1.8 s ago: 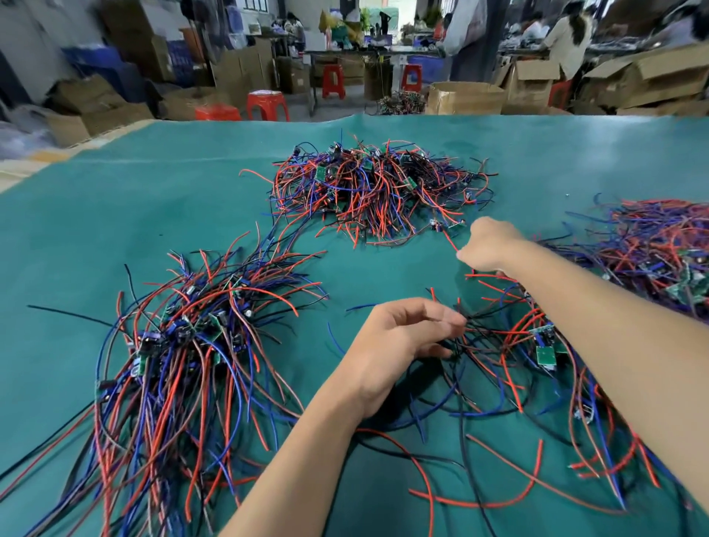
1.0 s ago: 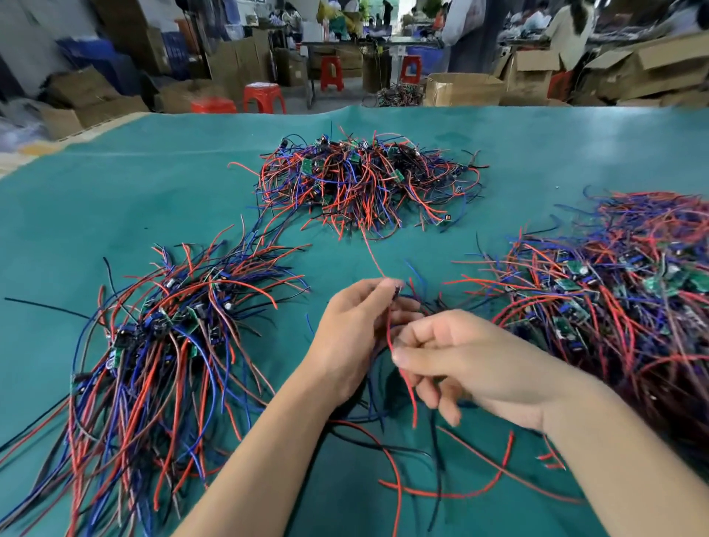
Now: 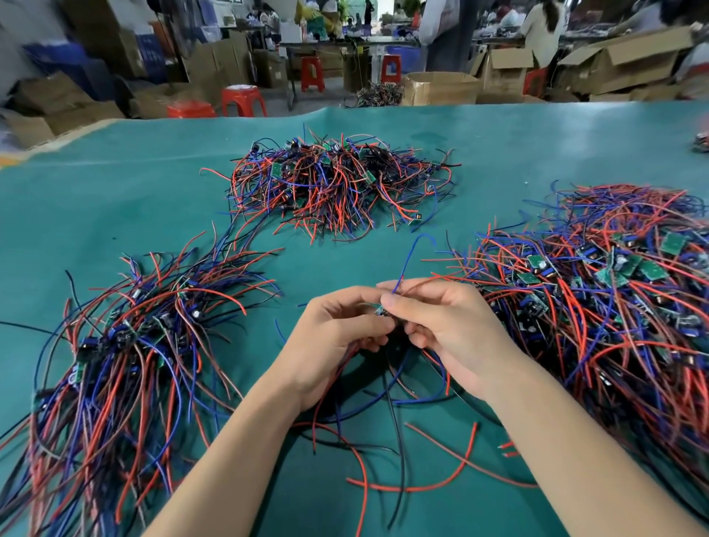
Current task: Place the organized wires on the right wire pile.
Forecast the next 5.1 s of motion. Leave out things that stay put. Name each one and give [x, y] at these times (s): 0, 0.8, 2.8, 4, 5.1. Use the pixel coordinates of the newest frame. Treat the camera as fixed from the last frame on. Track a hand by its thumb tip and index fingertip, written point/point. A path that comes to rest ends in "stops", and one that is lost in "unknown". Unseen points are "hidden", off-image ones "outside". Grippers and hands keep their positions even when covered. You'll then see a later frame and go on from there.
small circuit board with colored wires: [382, 311] [388, 317] [655, 206] hidden hidden
small circuit board with colored wires: [418, 216] [418, 216] [418, 216] [407, 207] [381, 298]
left hand: [397, 329]/[402, 310] [393, 321]/[396, 328] [398, 329]/[413, 337] [387, 324]/[405, 325] [374, 299]/[396, 312]
right hand: [382, 304]/[378, 299] [411, 274]/[417, 295] outside [415, 212]/[399, 209] [380, 308]/[378, 295]

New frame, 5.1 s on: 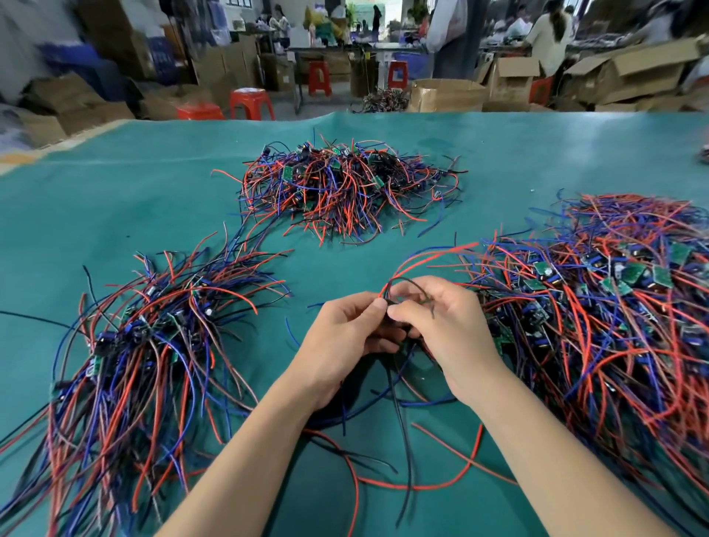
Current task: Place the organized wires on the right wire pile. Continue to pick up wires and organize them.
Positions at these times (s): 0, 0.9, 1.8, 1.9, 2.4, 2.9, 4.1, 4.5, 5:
small circuit board with colored wires: [390, 301] [386, 311] [402, 305] [402, 305] [404, 311] [414, 325] [398, 307] [482, 262] [413, 182]
left hand: [383, 301]/[405, 315] [383, 300]/[384, 307] [396, 301]/[386, 312] [399, 315]/[390, 309] [395, 314]/[406, 321] [402, 331]/[403, 334] [401, 315]/[397, 322] [421, 333]/[409, 341] [425, 341]/[420, 342]
right hand: [389, 310]/[388, 298] [385, 293]/[388, 297] [400, 286]/[407, 295] [397, 287]/[406, 298] [401, 287]/[402, 291] [440, 270]/[442, 289] [403, 277]/[402, 291] [489, 240]/[482, 265] [422, 147]/[421, 175]

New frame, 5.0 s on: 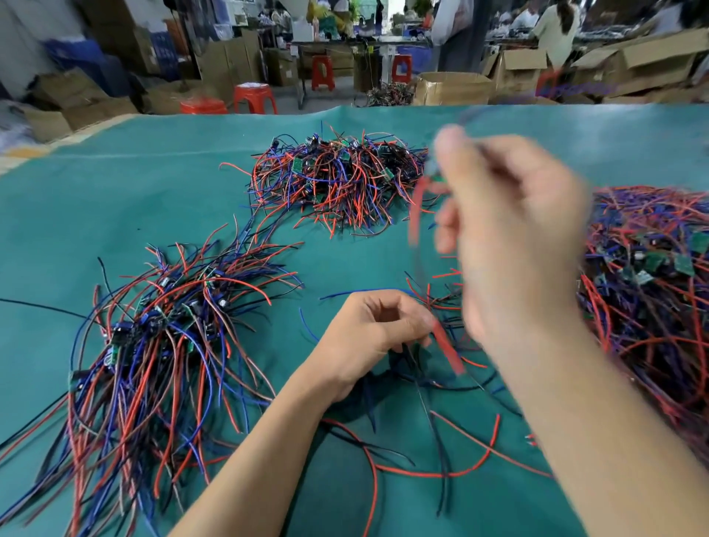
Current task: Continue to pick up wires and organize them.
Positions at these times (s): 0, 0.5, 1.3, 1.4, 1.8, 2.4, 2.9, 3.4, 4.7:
small circuit board with colored wires: [434, 168] [149, 304] hidden hidden hidden hidden hidden hidden hidden
small circuit board with colored wires: hidden hidden [367, 200] [372, 208] [337, 276] [404, 280] [467, 254] [425, 278] [431, 303]
left hand: [441, 331]/[437, 332] [412, 319]/[416, 321] [420, 312]/[427, 322] [419, 310]/[424, 319] [365, 270]/[385, 279] [408, 312]/[434, 315] [403, 305]/[426, 311] [422, 309]/[432, 300] [428, 322]/[430, 336]
right hand: [446, 132]/[445, 160] [297, 236]/[306, 233] [369, 226]/[374, 219] [378, 230]/[384, 220] [418, 287]/[404, 284] [423, 279]/[421, 290] [458, 273]/[456, 270] [408, 292]/[416, 297] [490, 247]/[491, 277]

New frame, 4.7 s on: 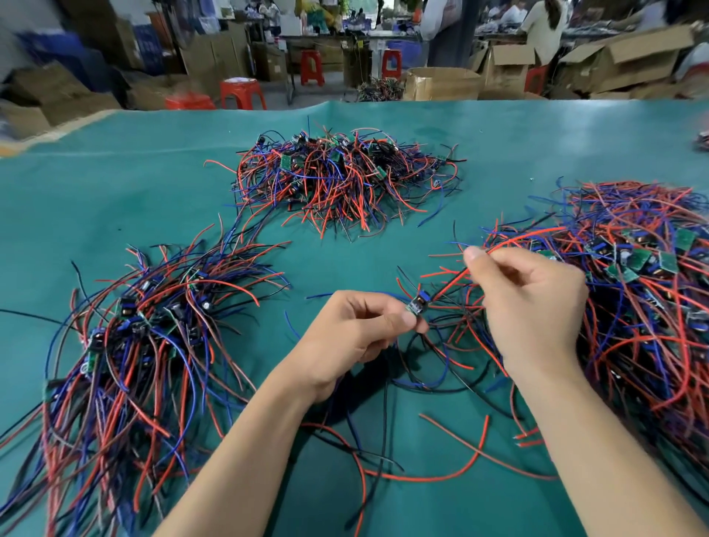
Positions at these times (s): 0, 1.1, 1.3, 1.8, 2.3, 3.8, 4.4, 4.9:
small circuit board with colored wires: [418, 304] [437, 262] [482, 247] [406, 186] [89, 324] stops
small circuit board with colored wires: hidden hidden hidden hidden hidden [368, 212] [367, 217] [338, 252]
left hand: [417, 322]/[419, 336] [411, 312]/[420, 322] [416, 317]/[425, 328] [406, 318]/[420, 325] [399, 323]/[411, 325] [396, 313]/[407, 303] [395, 314]/[406, 301] [348, 264]/[368, 274]
right hand: [478, 245]/[480, 275] [426, 264]/[440, 295] [488, 236]/[480, 251] [447, 149]/[439, 203] [274, 247]/[293, 241] [377, 225]/[385, 230] [371, 242]/[384, 249] [370, 341]/[383, 343]

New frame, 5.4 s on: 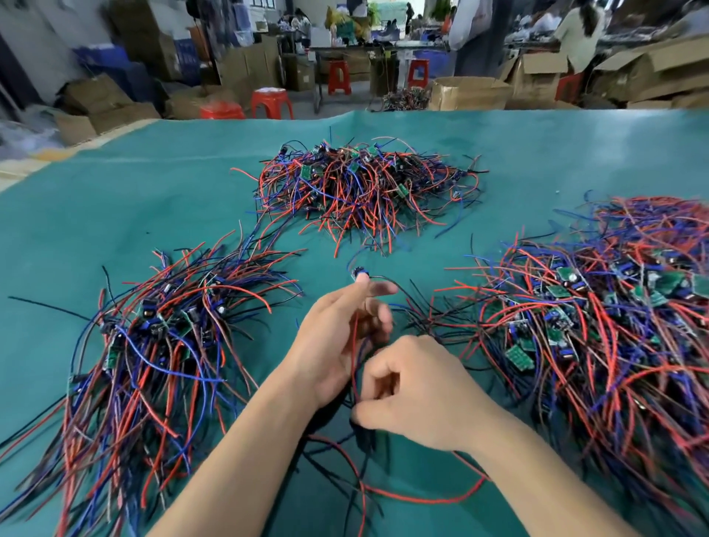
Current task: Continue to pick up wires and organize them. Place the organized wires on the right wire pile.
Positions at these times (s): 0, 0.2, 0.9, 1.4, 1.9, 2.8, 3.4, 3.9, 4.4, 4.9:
small circuit board with colored wires: [360, 273] [356, 271] [395, 285] [420, 312] [431, 315] [416, 300] [604, 252] [339, 160] hidden hidden
left hand: [370, 276]/[399, 291] [368, 285]/[387, 292] [396, 302]/[392, 334] [418, 327]/[428, 362] [428, 332]/[438, 367] [419, 316]/[443, 338] [427, 324]/[444, 354] [421, 329]/[435, 341] [423, 328]/[437, 341] [421, 327]/[440, 335]
right hand: [352, 417]/[364, 415] [345, 406]/[368, 410] [405, 285]/[393, 300] [424, 295]/[413, 292] [478, 266]/[478, 277] [409, 289]/[417, 324] [611, 240]/[578, 247] [341, 145]/[328, 178] [356, 243]/[367, 228] [399, 241]/[396, 237]

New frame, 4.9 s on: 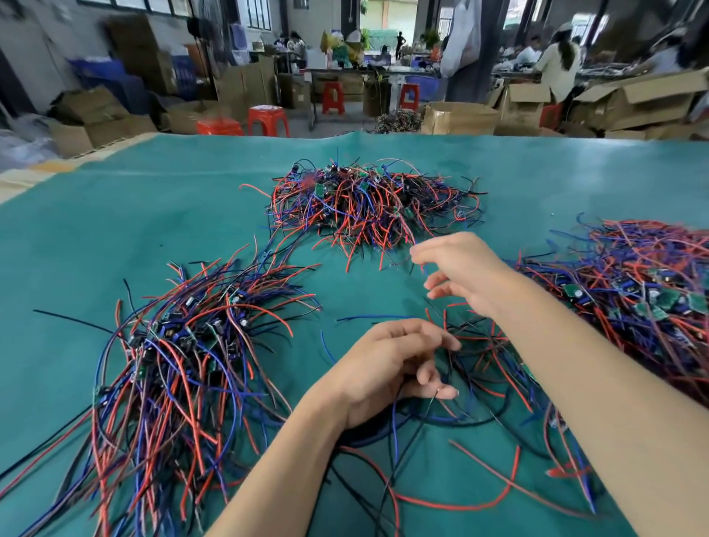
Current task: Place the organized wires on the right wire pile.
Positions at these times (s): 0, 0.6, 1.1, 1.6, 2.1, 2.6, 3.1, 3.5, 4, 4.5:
small circuit board with colored wires: [408, 230] [417, 300] [429, 295] [465, 293] [443, 312] [439, 322] [447, 328] [448, 334] [432, 303] [441, 305]
small circuit board with colored wires: hidden hidden [432, 302] [441, 321] stops
left hand: [441, 341]/[459, 348] [423, 318]/[447, 340] [435, 342]/[453, 357] [448, 356]/[464, 349] [432, 310]/[450, 341] [436, 341]/[439, 351] [444, 349]/[438, 357] [438, 351]/[436, 365] [433, 323]/[440, 331] [437, 338]/[450, 348]
right hand: [413, 258]/[409, 254] [419, 334]/[421, 371] [450, 297]/[454, 312] [458, 292]/[448, 301] [442, 317]/[427, 319] [444, 307]/[428, 316] [483, 283]/[500, 323] [543, 267]/[537, 280] [501, 273]/[497, 306] [433, 316]/[441, 317]

